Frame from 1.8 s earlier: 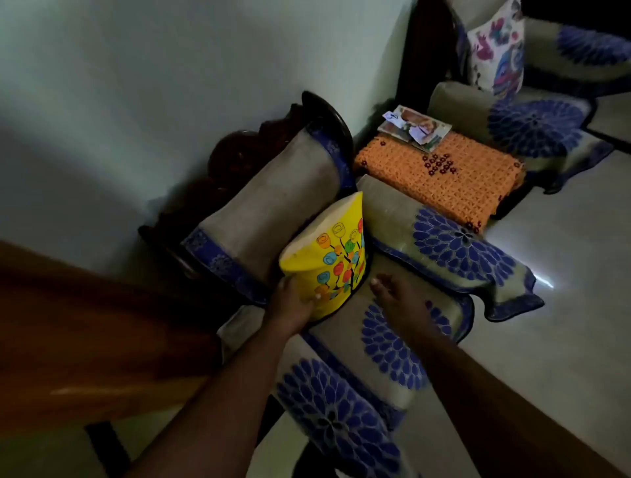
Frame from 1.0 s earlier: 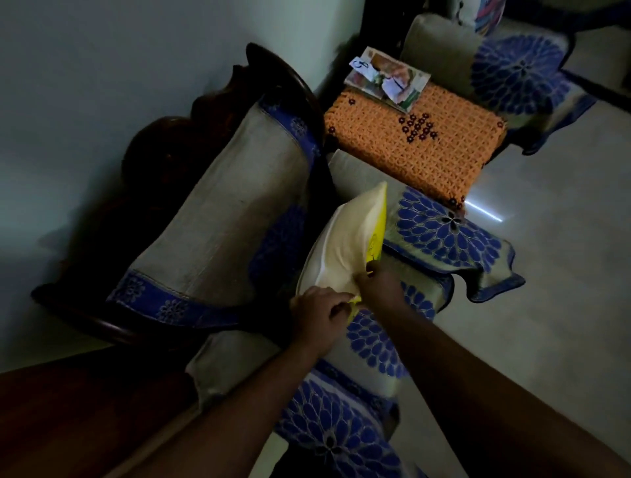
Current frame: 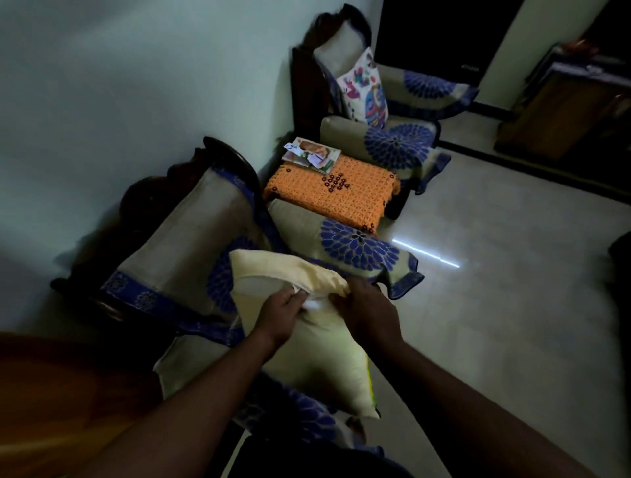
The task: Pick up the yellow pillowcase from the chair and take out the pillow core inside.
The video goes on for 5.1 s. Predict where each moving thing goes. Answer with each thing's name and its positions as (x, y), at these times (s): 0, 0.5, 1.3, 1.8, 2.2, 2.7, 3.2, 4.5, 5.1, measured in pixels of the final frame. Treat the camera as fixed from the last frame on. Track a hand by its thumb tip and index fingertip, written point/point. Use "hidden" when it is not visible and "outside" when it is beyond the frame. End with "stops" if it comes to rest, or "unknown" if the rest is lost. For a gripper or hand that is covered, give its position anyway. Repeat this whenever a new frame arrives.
yellow pillowcase with tree print: (314, 330) (310, 331) (340, 310) (340, 296) (341, 318) (323, 306) (319, 287) (317, 282) (317, 259)
white pillow core: (312, 304) (299, 290) (299, 295) (305, 321) (305, 327) (291, 269) (250, 229) (224, 211) (219, 185)
left hand: (304, 291)/(308, 301) (300, 307)/(275, 322) (308, 326)/(278, 337) (311, 258)/(302, 264) (315, 284)/(307, 286) (305, 286)/(290, 259) (255, 244)/(267, 252) (220, 218)/(226, 225) (246, 194)/(264, 206)
right hand: (333, 295)/(343, 287) (352, 271)/(347, 281) (340, 255)/(339, 260) (328, 261)/(331, 259) (344, 235)/(346, 236) (332, 239)/(323, 256) (382, 225)/(405, 222) (416, 219)/(409, 233) (393, 259)/(387, 265)

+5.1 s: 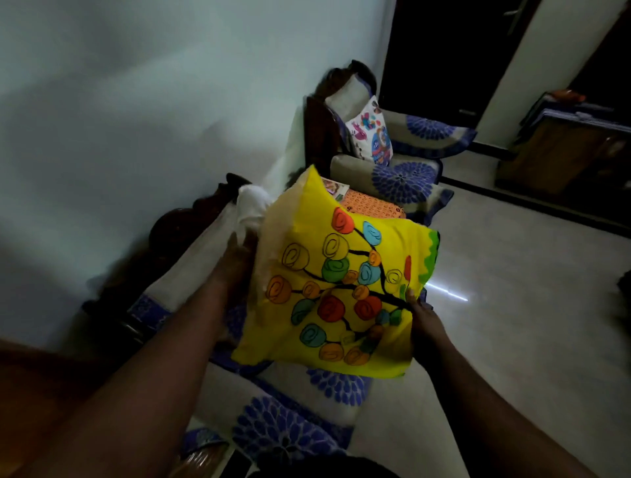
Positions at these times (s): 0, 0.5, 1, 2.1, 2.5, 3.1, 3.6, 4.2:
yellow pillowcase with tree print: (333, 286) (332, 300) (317, 292) (331, 278) (326, 328) (313, 316) (293, 322) (316, 328)
white pillow core: (250, 217) (276, 267) (277, 286) (277, 263) (302, 271) (271, 275) (237, 277) (231, 303)
left hand: (275, 225)/(287, 236) (295, 279)/(294, 289) (285, 260)/(278, 261) (261, 237)/(258, 250) (313, 273)/(309, 260) (267, 238)/(274, 240) (219, 222)/(222, 224) (214, 243)/(215, 248)
right hand: (405, 286)/(399, 292) (324, 314)/(347, 328) (335, 317)/(335, 328) (322, 305)/(333, 302) (337, 284)/(353, 293) (346, 295)/(356, 273) (371, 286)/(373, 294) (410, 291)/(401, 289)

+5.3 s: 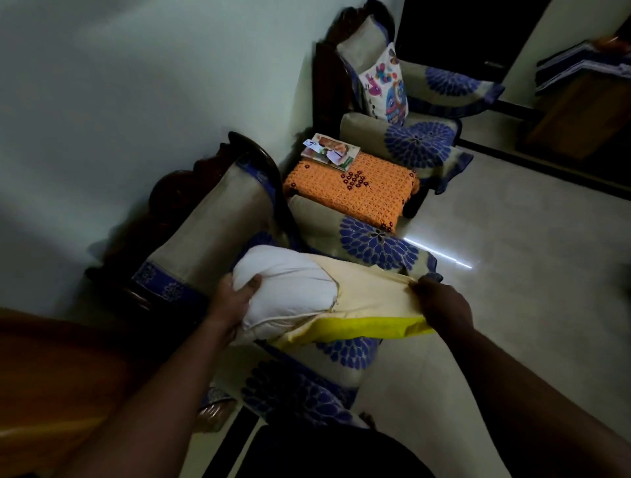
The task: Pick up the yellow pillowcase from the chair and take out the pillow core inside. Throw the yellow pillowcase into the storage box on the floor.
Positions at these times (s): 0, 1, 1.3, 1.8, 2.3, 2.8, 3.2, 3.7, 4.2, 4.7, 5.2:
yellow pillowcase with tree print: (363, 304) (347, 274) (350, 282) (366, 348) (318, 231) (393, 274) (350, 268) (378, 264) (380, 277) (440, 306) (377, 314)
white pillow core: (283, 291) (281, 259) (286, 261) (322, 294) (339, 275) (313, 302) (319, 300) (323, 297) (324, 300) (271, 278) (280, 281)
left hand: (261, 273)/(250, 276) (258, 234)/(258, 224) (269, 248)/(264, 224) (292, 311)/(294, 286) (303, 317)/(308, 302) (331, 284)/(322, 258) (323, 289)/(331, 283) (309, 319)/(320, 303) (284, 314)/(287, 301) (250, 246)/(245, 253) (337, 316)/(323, 282)
right hand: (415, 285)/(416, 282) (360, 290)/(370, 281) (367, 312)/(379, 305) (377, 246)/(373, 253) (391, 226)/(375, 222) (342, 265)/(343, 262) (364, 267)/(367, 277) (407, 270)/(408, 276) (427, 282)/(424, 283) (426, 284)/(423, 293) (424, 305)/(413, 308)

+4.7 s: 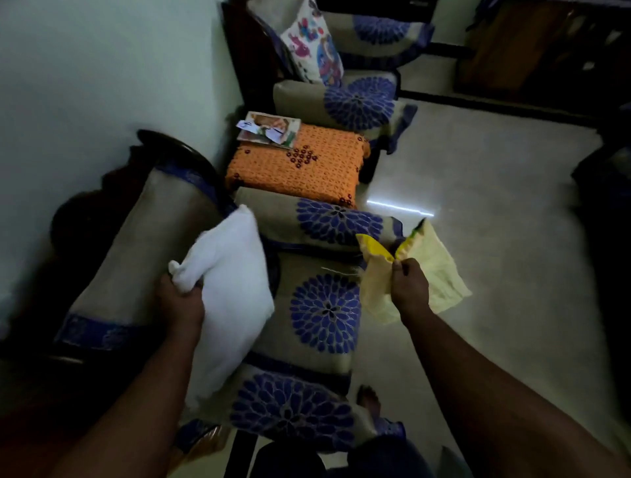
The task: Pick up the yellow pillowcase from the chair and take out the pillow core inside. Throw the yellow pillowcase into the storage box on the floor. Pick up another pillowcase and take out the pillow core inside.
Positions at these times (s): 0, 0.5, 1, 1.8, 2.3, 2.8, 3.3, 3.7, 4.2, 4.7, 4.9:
yellow pillowcase with tree print: (414, 271) (354, 295) (404, 314) (460, 382) outside outside outside outside hidden hidden hidden
white pillow core: (227, 296) (243, 291) (243, 291) (243, 291) hidden hidden hidden hidden hidden hidden hidden
left hand: (190, 269)/(188, 276) (311, 317)/(289, 282) (362, 300)/(356, 274) outside outside outside outside outside outside outside outside
right hand: (397, 262)/(395, 272) (399, 288)/(388, 294) (542, 395)/(546, 417) outside outside outside outside outside outside outside outside

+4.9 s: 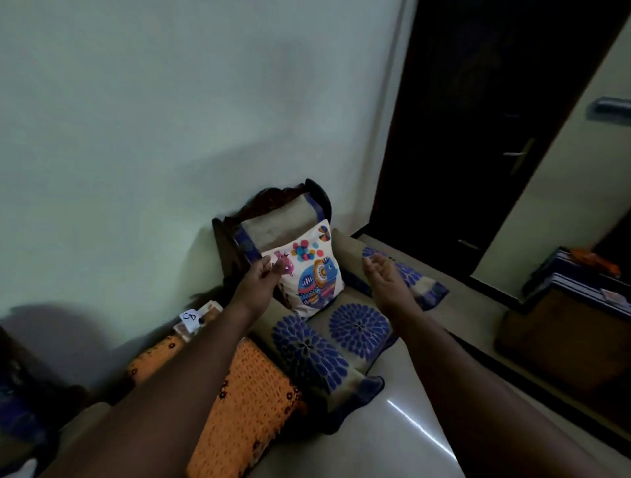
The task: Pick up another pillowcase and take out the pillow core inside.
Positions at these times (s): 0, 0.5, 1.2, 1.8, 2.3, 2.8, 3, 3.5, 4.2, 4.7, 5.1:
white pillowcase with colourful animal print: (308, 269) (308, 269) (341, 260) (359, 263) (372, 252) (369, 231) (366, 226) (360, 250) (355, 246) (367, 253) (362, 249)
left hand: (284, 257)/(273, 256) (287, 251)/(283, 257) (352, 260)/(351, 260) (358, 241)/(348, 239) (343, 202)/(329, 207) (351, 197)/(356, 200) (361, 191)/(365, 194) (367, 202)/(371, 203) (360, 202)/(364, 203) (362, 199)/(364, 209) (365, 194)/(365, 192)
right hand: (362, 262)/(371, 257) (333, 239)/(337, 241) (337, 246)/(343, 254) (373, 226)/(375, 226) (391, 203)/(394, 207) (404, 190)/(403, 193) (402, 183)/(397, 186) (371, 200)/(368, 202) (368, 210)/(367, 212) (381, 208)/(382, 208) (382, 202)/(377, 196)

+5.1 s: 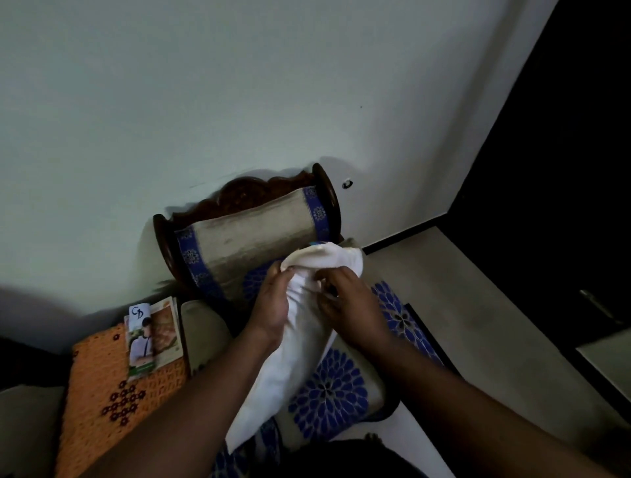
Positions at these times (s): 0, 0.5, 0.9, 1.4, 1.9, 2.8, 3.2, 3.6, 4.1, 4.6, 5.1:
white pillowcase with colourful animal print: (301, 335) (310, 353) (312, 353) (314, 357) (308, 359) (307, 321) (316, 335) (287, 326) (292, 324) (316, 312) (272, 340)
white pillow core: hidden hidden hidden hidden hidden hidden hidden hidden hidden (303, 276) (278, 300)
left hand: (291, 268)/(301, 261) (290, 265)/(305, 265) (283, 271)/(293, 267) (293, 271)/(301, 264) (291, 276)/(299, 269) (312, 292)/(280, 279) (280, 277)/(281, 268) (232, 253)/(237, 235) (266, 246)/(275, 238) (254, 255)/(264, 245) (257, 252)/(269, 246)
right hand: (319, 296)/(314, 279) (322, 286)/(324, 289) (324, 297)/(327, 298) (318, 286)/(319, 290) (312, 290)/(308, 287) (344, 281)/(340, 287) (401, 263)/(398, 271) (398, 253)/(398, 266) (337, 266)/(344, 232) (346, 254)/(353, 258) (280, 324)/(290, 297)

